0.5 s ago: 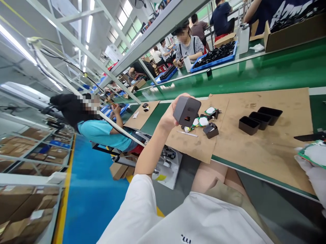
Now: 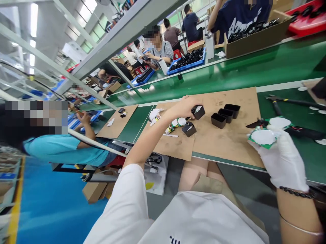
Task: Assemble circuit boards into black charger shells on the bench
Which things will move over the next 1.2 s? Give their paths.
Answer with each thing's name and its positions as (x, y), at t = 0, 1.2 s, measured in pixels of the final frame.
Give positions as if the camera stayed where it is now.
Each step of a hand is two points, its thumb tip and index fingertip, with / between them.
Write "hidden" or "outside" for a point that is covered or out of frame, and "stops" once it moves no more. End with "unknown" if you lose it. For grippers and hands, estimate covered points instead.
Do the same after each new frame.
black charger shell: (219, 120) (240, 142)
green circuit board with white pad: (263, 138) (279, 136)
left hand: (192, 117)/(201, 108) (233, 151)/(242, 132)
right hand: (277, 133)/(270, 128) (303, 137)/(290, 129)

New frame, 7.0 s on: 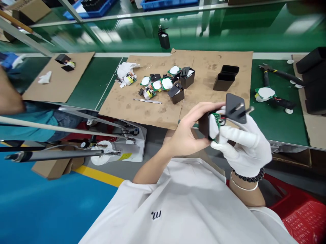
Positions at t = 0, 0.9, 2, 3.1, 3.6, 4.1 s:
black charger shell: (205, 125) (217, 113) (218, 111) (216, 113) (217, 111) (237, 98)
left hand: (225, 141)/(226, 107) (214, 122)/(217, 105) (223, 122)/(215, 107) (219, 119)/(216, 108) (199, 117)/(200, 107) (188, 115)/(192, 113)

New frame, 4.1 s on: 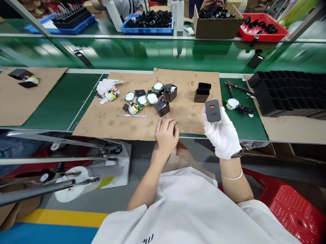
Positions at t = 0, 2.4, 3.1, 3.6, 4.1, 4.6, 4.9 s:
black charger shell: (213, 110) hidden hidden (152, 53) stops
pair of green circuit boards with white pads: (136, 98) (136, 98) (136, 98) (136, 98) (136, 98) (141, 90) (118, 37)
green circuit board with yellow transformer: (133, 108) (133, 108) (133, 108) (132, 107) (134, 108) (133, 108) (140, 106)
left hand: (175, 127)/(178, 124) (174, 130)/(179, 127) (135, 114)/(129, 106) (144, 114)/(127, 99) (145, 113)/(129, 98) (142, 111)/(129, 99) (148, 107)/(140, 95)

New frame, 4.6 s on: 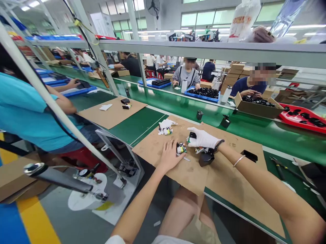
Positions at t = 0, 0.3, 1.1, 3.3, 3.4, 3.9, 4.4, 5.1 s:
pair of green circuit boards with white pads: (192, 138) (200, 113) (205, 29) hidden hidden hidden hidden hidden
green circuit board with white pad: (202, 139) (202, 139) (202, 139) hidden (206, 29) (203, 29) (204, 30) hidden
green circuit board with yellow transformer: (167, 131) (167, 131) (167, 131) (167, 131) (167, 131) (170, 130) (197, 21) hidden
left hand: (184, 153)/(178, 139) (190, 151)/(186, 139) (185, 147)/(186, 147) (202, 5)/(200, 5) (198, 24)/(197, 15) (169, 134)/(172, 130) (196, 23)/(193, 13) (188, 97)/(188, 98)
right hand: (189, 144)/(187, 130) (198, 107)/(200, 106) (204, 25)/(206, 9) (200, 33)/(213, 21) (199, 34)/(213, 20) (198, 32)/(209, 32) (202, 27)/(212, 29) (212, 36)/(212, 33)

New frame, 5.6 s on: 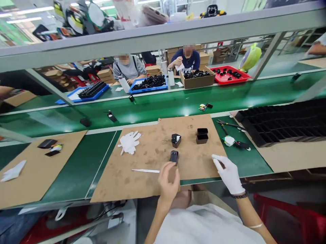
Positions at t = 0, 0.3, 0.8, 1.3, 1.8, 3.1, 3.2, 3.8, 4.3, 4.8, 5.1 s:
black charger with plug cap: (176, 140) (176, 140) (176, 140) (176, 140) (177, 131) (175, 138) stops
black charger with plug cap: (174, 158) (174, 158) (174, 158) (174, 158) (174, 158) (173, 155) (171, 154) (158, 148) (161, 147) stops
black charger shell: (202, 139) (202, 139) (202, 136) (203, 141) (203, 141) (203, 141) (203, 141) (203, 141) (203, 141) (201, 157) (203, 165)
green circuit board with white pad: (203, 107) (203, 107) (193, 110) (221, 122) (208, 162) (208, 160) (208, 161) (208, 161) (222, 159) (236, 173) (226, 176)
left hand: (175, 169)/(176, 164) (198, 159)/(195, 148) (207, 143)/(203, 134) (201, 149)/(197, 136) (178, 129)/(177, 127) (178, 154)/(171, 146) (172, 150)/(168, 148) (163, 146)/(158, 142) (202, 147)/(200, 138) (203, 157)/(202, 159) (210, 173)/(200, 153)
right hand: (216, 158)/(212, 157) (215, 120)/(210, 115) (188, 108)/(190, 105) (214, 125)/(211, 121) (204, 160)/(200, 153) (203, 158)/(201, 152) (203, 159)/(201, 152) (204, 159)/(202, 152) (221, 158)/(217, 151) (239, 171)/(231, 162) (229, 171)/(223, 163)

